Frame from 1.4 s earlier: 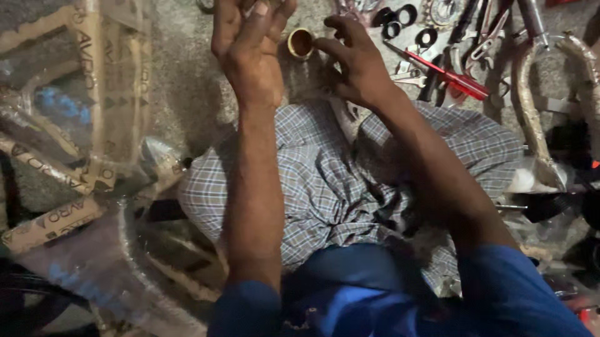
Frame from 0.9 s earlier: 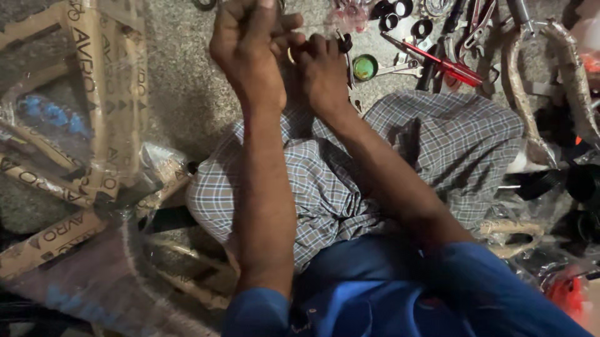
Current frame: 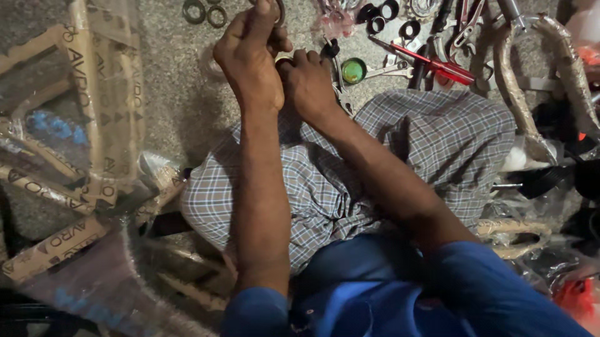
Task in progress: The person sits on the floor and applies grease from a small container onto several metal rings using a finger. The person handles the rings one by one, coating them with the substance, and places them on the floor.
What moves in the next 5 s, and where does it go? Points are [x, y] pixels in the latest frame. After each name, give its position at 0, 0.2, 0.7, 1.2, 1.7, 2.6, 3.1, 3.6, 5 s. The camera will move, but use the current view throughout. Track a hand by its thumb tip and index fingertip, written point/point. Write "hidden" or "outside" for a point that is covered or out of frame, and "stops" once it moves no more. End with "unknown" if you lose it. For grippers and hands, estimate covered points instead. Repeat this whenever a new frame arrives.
metal bearing ring: [276, 11] [280, 9] [332, 21] [374, 48] [376, 48] [371, 48] [369, 47] [360, 39] [363, 48]
left hand: [262, 6]/[273, 12] [269, 5]/[276, 10] [326, 22]/[330, 22] [353, 41]/[365, 48] [355, 44]/[368, 52] [351, 42]/[362, 54] [355, 47]/[360, 46] [338, 34]/[348, 45] [346, 44]/[356, 41]
right hand: [285, 78]/[282, 69] [291, 79]/[285, 58] [445, 46]/[443, 17] [443, 78]/[391, 27] [449, 76]/[395, 40] [384, 105]/[408, 42] [402, 97]/[412, 38] [371, 95]/[390, 26] [403, 93]/[424, 41]

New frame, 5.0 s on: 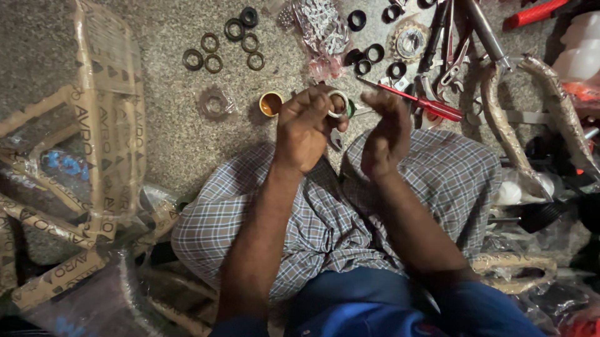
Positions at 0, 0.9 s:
right hand: [377, 145]/[394, 98] [369, 150]/[385, 107]

